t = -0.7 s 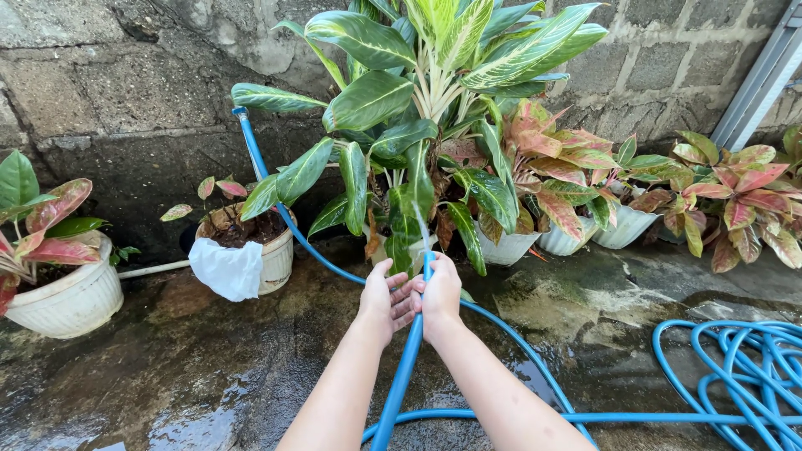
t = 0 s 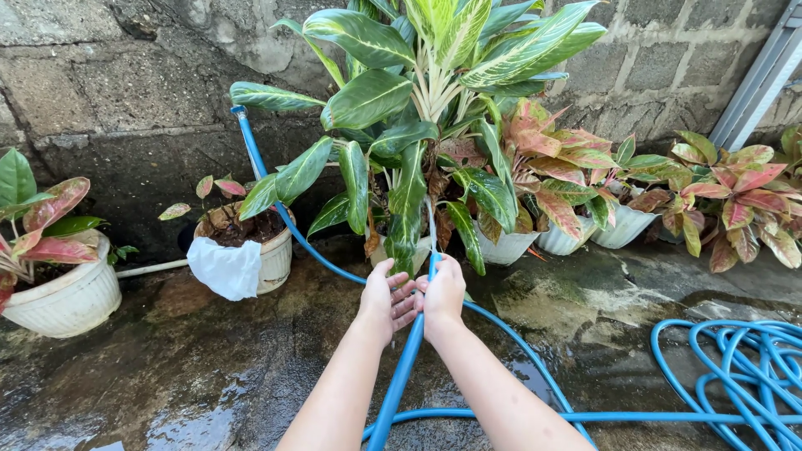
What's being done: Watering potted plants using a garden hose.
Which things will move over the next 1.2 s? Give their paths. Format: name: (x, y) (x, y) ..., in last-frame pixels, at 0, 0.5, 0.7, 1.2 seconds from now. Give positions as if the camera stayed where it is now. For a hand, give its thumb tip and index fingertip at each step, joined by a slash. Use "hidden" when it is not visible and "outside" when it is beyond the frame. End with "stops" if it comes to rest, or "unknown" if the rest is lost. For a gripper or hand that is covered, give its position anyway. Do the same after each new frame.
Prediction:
blue garden hose: (412, 345) (417, 347) (422, 351) (433, 363)
left hand: (388, 261)/(406, 276) (393, 266)/(408, 278) (410, 274)/(425, 294) (458, 306)/(462, 338)
right hand: (444, 263)/(432, 255) (439, 265)/(428, 257) (442, 268)/(435, 262) (476, 272)/(474, 267)

